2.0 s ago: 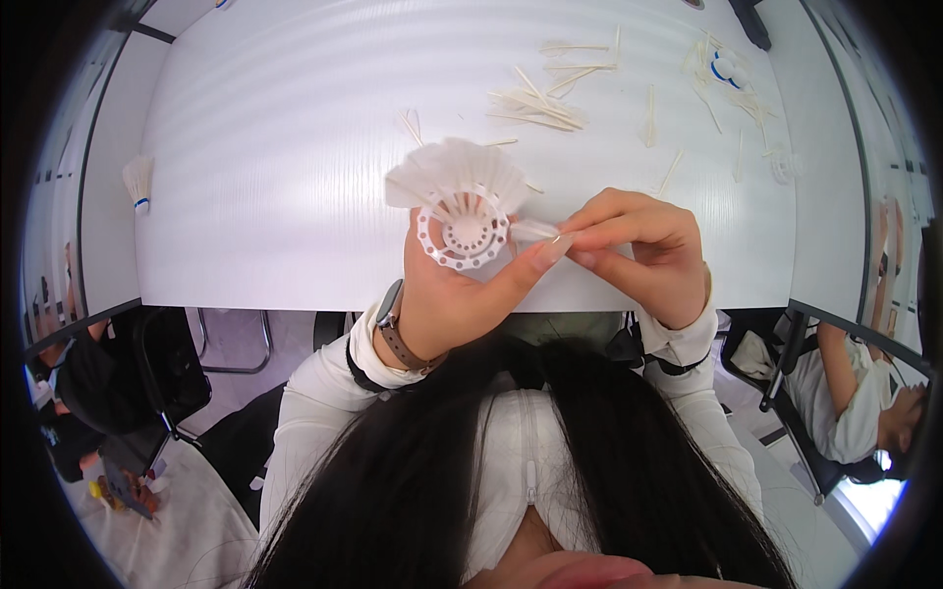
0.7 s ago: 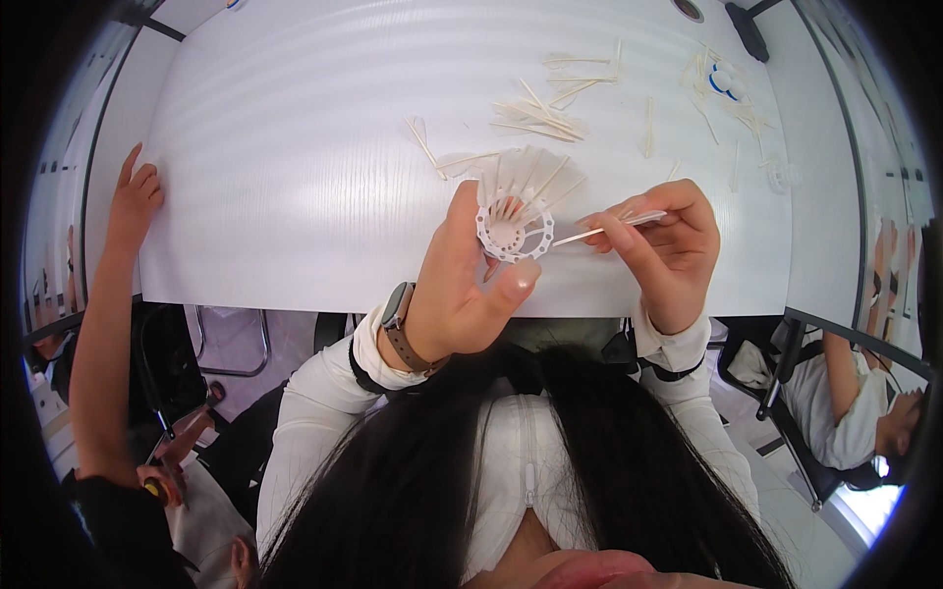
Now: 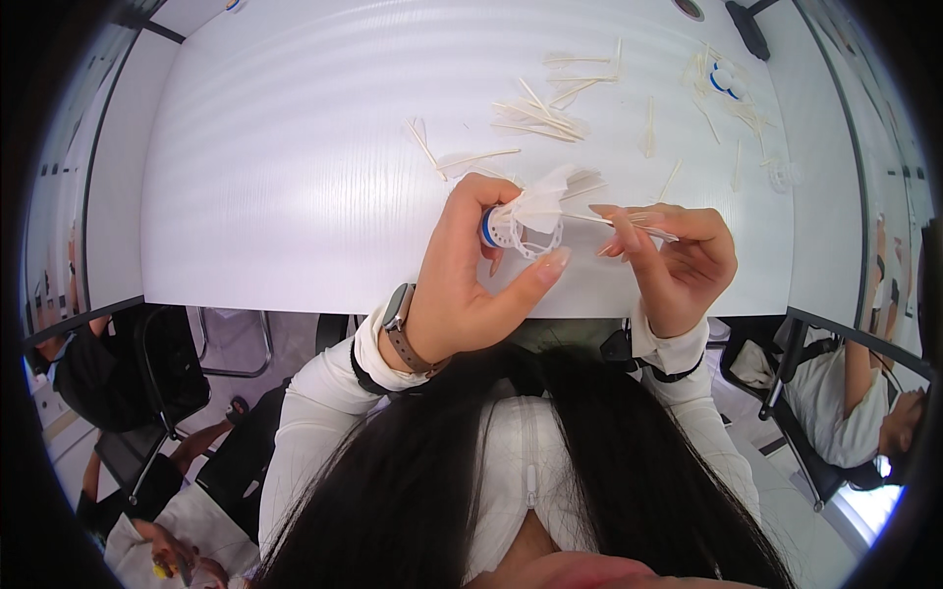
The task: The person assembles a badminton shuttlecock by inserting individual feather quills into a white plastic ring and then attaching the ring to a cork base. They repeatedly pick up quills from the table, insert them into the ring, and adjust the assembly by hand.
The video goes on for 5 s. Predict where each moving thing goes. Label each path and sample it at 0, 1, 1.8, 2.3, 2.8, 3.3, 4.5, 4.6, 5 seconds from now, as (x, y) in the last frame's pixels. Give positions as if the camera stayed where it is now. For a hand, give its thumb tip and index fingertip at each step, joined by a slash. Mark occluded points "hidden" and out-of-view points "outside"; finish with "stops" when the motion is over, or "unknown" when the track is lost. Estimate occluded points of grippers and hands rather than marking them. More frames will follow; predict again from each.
partly assembled shuttlecock: (533, 215) (545, 221) (548, 228) (546, 228) (554, 243) (533, 216) (490, 265) stops
white feather quill: (617, 224) (606, 225) (588, 232) (580, 233) hidden hidden hidden hidden hidden
white feather quill: hidden hidden hidden hidden hidden hidden (571, 149) (564, 171) (572, 219)
left hand: (554, 264)/(522, 205) (554, 271)/(534, 200) (557, 276)/(540, 206) (556, 281)/(540, 206) (547, 286)/(541, 210) (516, 257)/(513, 192) (542, 255)/(500, 183) (544, 242)/(495, 167) (539, 247)/(526, 224)
right hand: (617, 233)/(647, 222) (595, 231)/(620, 222) (618, 230)/(621, 236) (603, 239)/(602, 241) (618, 239)/(617, 238) (550, 244)/(567, 165) (607, 218)/(597, 175) (621, 222)/(607, 192) (633, 236)/(609, 223)

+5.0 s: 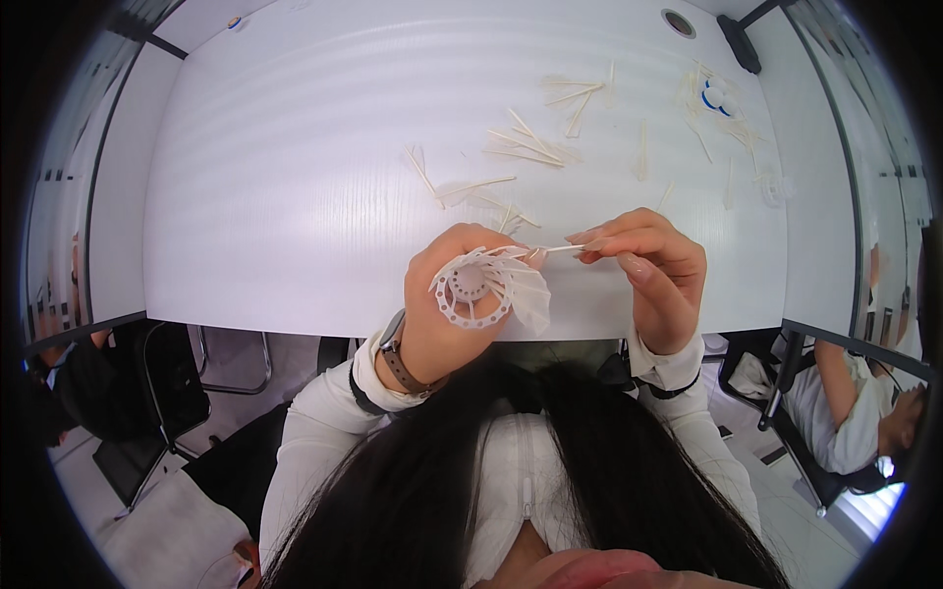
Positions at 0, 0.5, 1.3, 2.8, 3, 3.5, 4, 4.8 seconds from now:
partly assembled shuttlecock: (486, 289) (501, 298) (519, 299) (532, 249) (527, 244) (520, 246) (534, 252) (540, 264)
white feather quill: (564, 247) (567, 267) (587, 276) (601, 281) (593, 282) (586, 286) (601, 277) (592, 287)
left hand: (532, 275)/(520, 253) (542, 281)/(525, 275) (542, 280)/(523, 248) (557, 290)/(528, 232) (557, 288)/(522, 228) (550, 290)/(515, 230) (556, 300)/(528, 233) (562, 311)/(540, 247)
right hand: (623, 263)/(599, 251) (626, 270)/(608, 259) (566, 285)/(561, 270) (576, 283)/(588, 267) (571, 286)/(581, 266) (567, 292)/(573, 275) (584, 275)/(594, 268) (597, 295)/(604, 277)

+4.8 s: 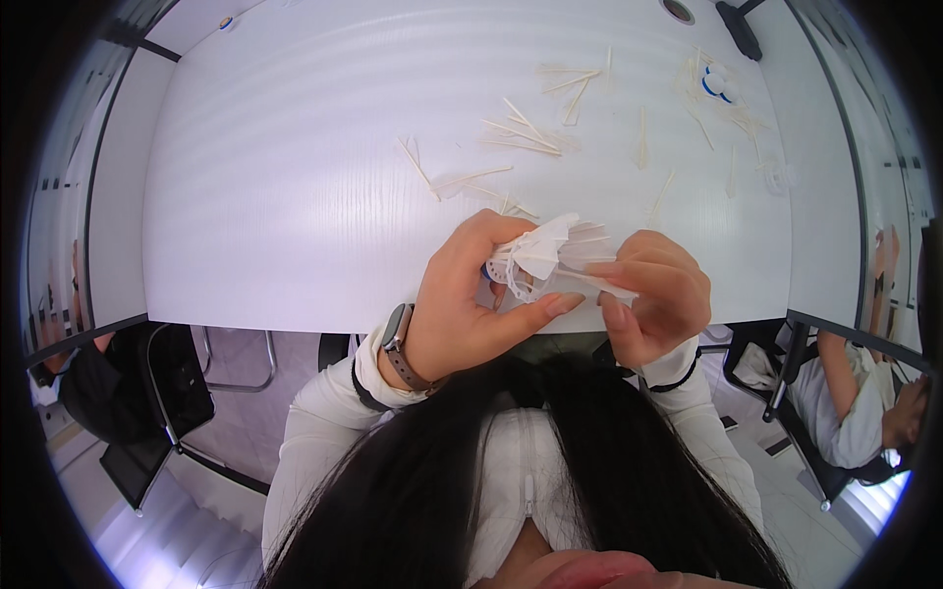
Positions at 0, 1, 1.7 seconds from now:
white feather quill: (592, 280) (584, 269) (575, 266)
right hand: (598, 288)/(605, 270) (603, 261)/(619, 274) (595, 262)/(607, 271)

